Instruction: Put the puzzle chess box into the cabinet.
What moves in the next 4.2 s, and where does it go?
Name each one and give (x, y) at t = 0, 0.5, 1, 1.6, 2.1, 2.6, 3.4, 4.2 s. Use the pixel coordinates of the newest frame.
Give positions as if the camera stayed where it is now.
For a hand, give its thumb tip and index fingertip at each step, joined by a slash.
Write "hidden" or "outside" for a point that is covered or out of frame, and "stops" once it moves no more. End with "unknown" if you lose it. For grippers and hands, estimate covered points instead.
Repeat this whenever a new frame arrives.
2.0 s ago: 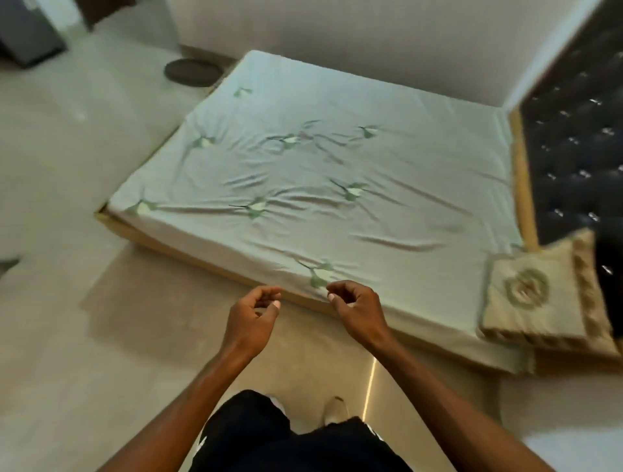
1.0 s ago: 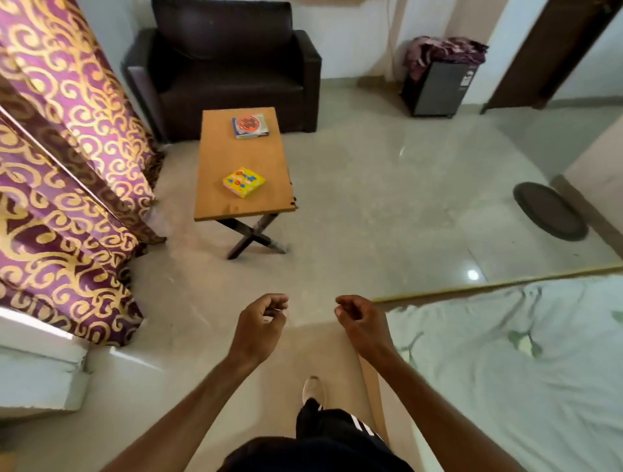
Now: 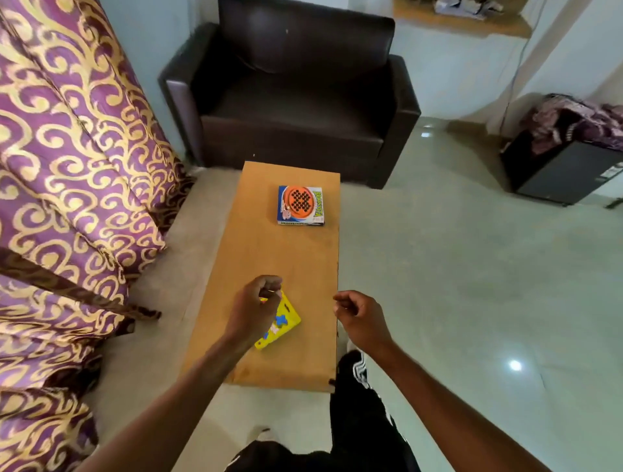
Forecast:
Brainvita puzzle box: (301, 204) (301, 204) (297, 204) (300, 206) (303, 221) (298, 281) outside hidden
left hand: (274, 295)/(282, 283) (293, 219)/(286, 213) (306, 227)/(301, 223) (300, 210)/(286, 212) (303, 230)/(291, 229) (319, 306)/(289, 314) outside unknown
right hand: (335, 307)/(333, 299) (321, 221)/(320, 213) (324, 216)/(320, 204) (315, 205)/(315, 200) (323, 213)/(319, 207) (324, 252)/(306, 240) outside unknown

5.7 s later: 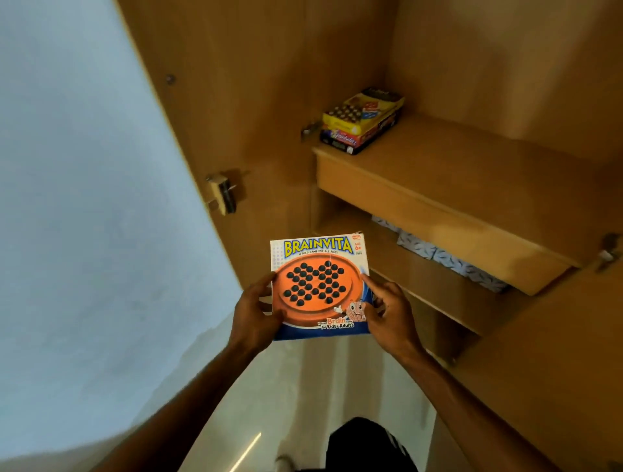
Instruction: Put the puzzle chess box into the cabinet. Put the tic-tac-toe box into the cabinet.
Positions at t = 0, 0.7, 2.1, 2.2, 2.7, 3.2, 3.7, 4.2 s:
Brainvita puzzle box: (320, 285) (379, 153) (363, 109) (363, 109) (363, 109) hidden hidden hidden
left hand: (282, 311)/(275, 273) (361, 139)/(360, 134) (351, 122)/(349, 115) (347, 138)/(346, 131) (288, 244)/(281, 239) outside unknown
right hand: (361, 305)/(367, 274) (414, 148)/(414, 138) (380, 122)/(379, 114) (375, 135)/(373, 127) (313, 222)/(304, 219) (166, 450)/(149, 452) unknown

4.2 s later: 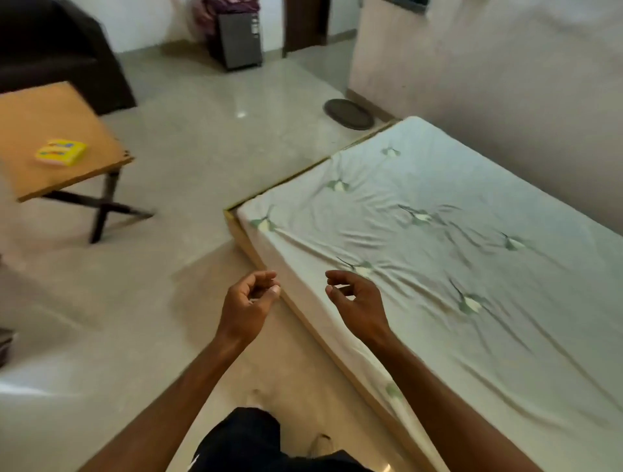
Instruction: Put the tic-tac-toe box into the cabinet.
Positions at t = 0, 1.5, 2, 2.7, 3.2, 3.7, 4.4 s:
yellow tic-tac-toe box: (60, 151) (60, 151) (61, 148) (33, 120) (8, 126) outside outside
left hand: (278, 288)/(278, 274) (0, 113)/(1, 111) (36, 141)/(31, 142) (11, 115)/(3, 117) (3, 117)/outside (15, 220)/outside (117, 463)/outside
right hand: (328, 289)/(326, 275) (30, 106)/(33, 108) (50, 141)/(57, 141) (33, 106)/(26, 99) (25, 110)/outside (12, 198)/outside outside

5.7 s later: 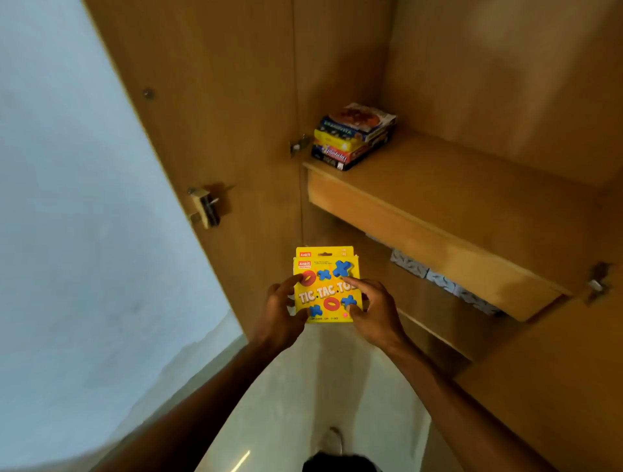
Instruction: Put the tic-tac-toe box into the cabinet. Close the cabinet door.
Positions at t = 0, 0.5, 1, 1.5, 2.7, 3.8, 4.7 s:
yellow tic-tac-toe box: (327, 285) (366, 172) (367, 117) (352, 105) stops
wooden cabinet door with keyhole: (555, 389) (555, 389) (555, 389) (555, 389) (555, 389) outside (592, 197)
left hand: (308, 313)/(302, 278) (352, 183)/(351, 160) (360, 125)/(357, 110) (332, 122)/(337, 103) (340, 215)/(344, 209) outside (406, 293)/(427, 255)
right hand: (349, 306)/(344, 278) (383, 186)/(381, 165) (377, 124)/(379, 116) (363, 121)/(359, 110) (386, 223)/(385, 210) outside (433, 276)/(439, 278)

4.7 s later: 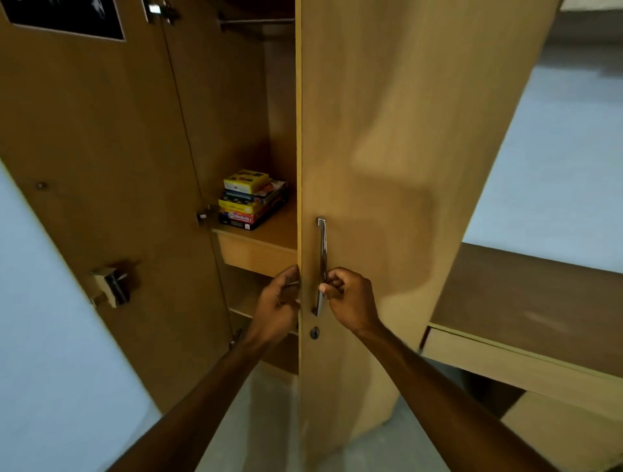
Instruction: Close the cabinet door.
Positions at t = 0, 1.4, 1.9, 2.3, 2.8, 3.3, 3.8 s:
wooden cabinet door with keyhole: (399, 214) (378, 174) (315, 244) stops
wooden cabinet door with latch: (122, 204) (122, 204) (122, 204) (130, 177) (172, 193) (230, 186) (252, 168)
left hand: (301, 301)/(307, 268) (277, 239)/(279, 219) (137, 295)/(129, 280) (48, 232)/(42, 217) (91, 235)/(100, 234) (200, 230)/(202, 225) (272, 208)/(269, 205)
right hand: (319, 286)/(323, 286) (302, 234)/(306, 226) (177, 273)/(178, 265) (93, 242)/(98, 233) (120, 256)/(136, 241) (208, 239)/(225, 231) (280, 211)/(306, 188)

